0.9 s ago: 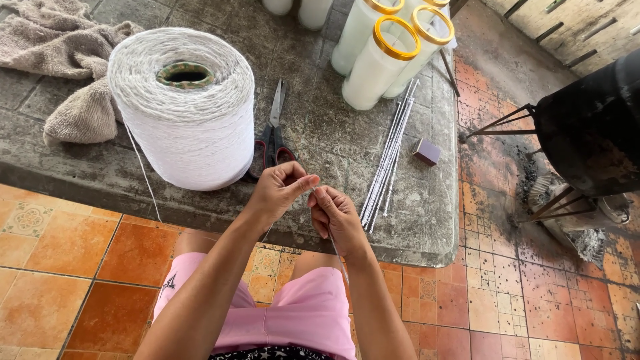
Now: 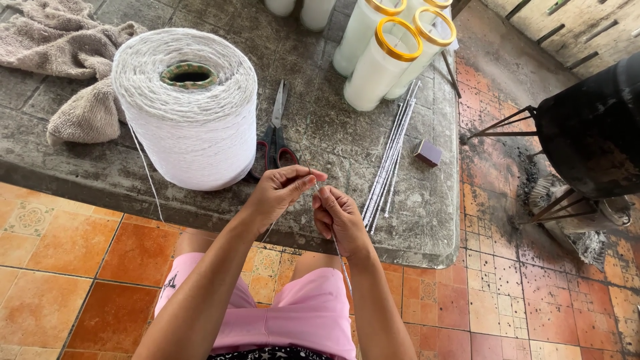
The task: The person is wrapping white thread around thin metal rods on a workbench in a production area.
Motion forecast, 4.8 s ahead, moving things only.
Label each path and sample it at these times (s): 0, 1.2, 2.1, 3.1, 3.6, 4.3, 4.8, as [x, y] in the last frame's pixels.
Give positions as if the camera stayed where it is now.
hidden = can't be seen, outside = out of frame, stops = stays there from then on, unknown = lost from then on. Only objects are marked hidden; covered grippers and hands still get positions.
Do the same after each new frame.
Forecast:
white thread strand: [269, 232] [267, 230] [265, 233] [160, 219] stops

